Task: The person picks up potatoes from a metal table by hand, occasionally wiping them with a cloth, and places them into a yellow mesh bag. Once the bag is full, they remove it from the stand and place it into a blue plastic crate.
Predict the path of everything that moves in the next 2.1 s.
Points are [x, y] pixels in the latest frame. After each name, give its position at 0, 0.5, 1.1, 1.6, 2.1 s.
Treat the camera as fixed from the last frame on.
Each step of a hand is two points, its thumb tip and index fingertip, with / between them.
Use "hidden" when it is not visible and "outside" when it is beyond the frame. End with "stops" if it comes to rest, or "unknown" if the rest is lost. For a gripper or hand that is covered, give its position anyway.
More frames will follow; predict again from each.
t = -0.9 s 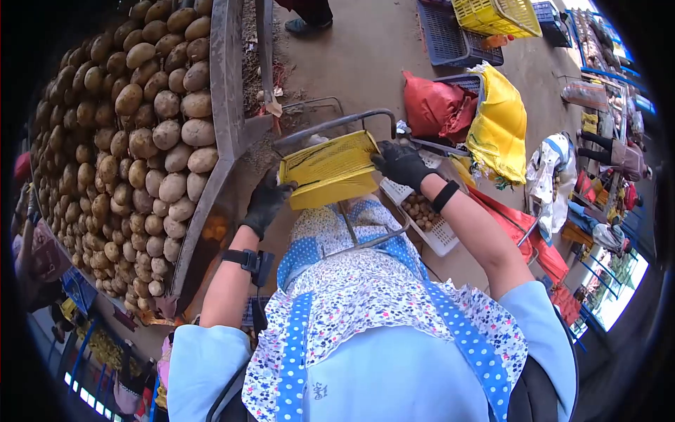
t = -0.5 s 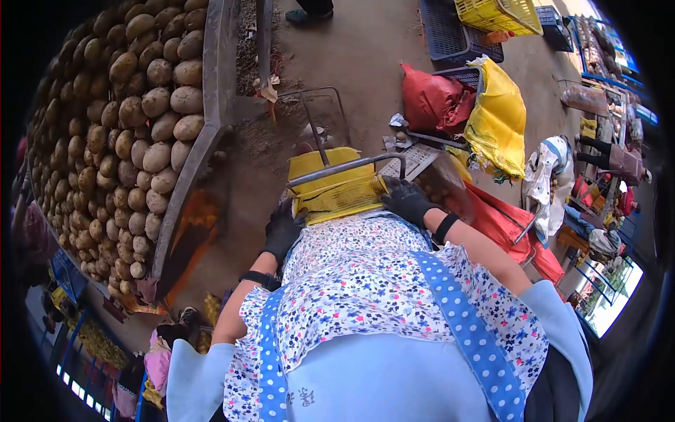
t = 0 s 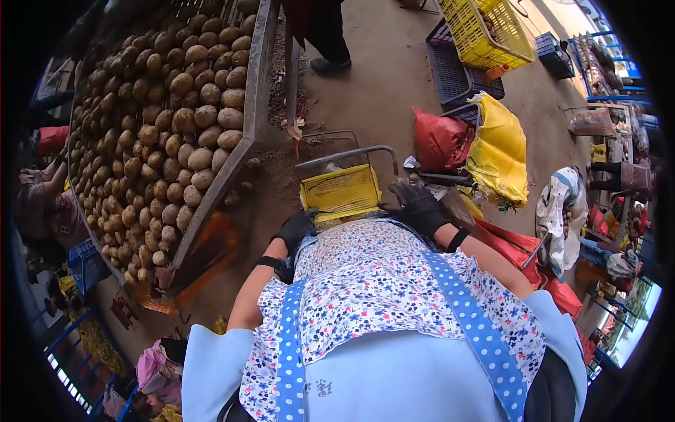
left hand: [315, 214]/[317, 210] [312, 195]/[309, 196] [248, 215]/[243, 207] [113, 206]/[103, 201] [119, 208]/[107, 198]
right hand: [388, 214]/[390, 195] [457, 169]/[457, 146] [174, 168]/[170, 127] [118, 179]/[113, 171] [97, 165]/[95, 156]

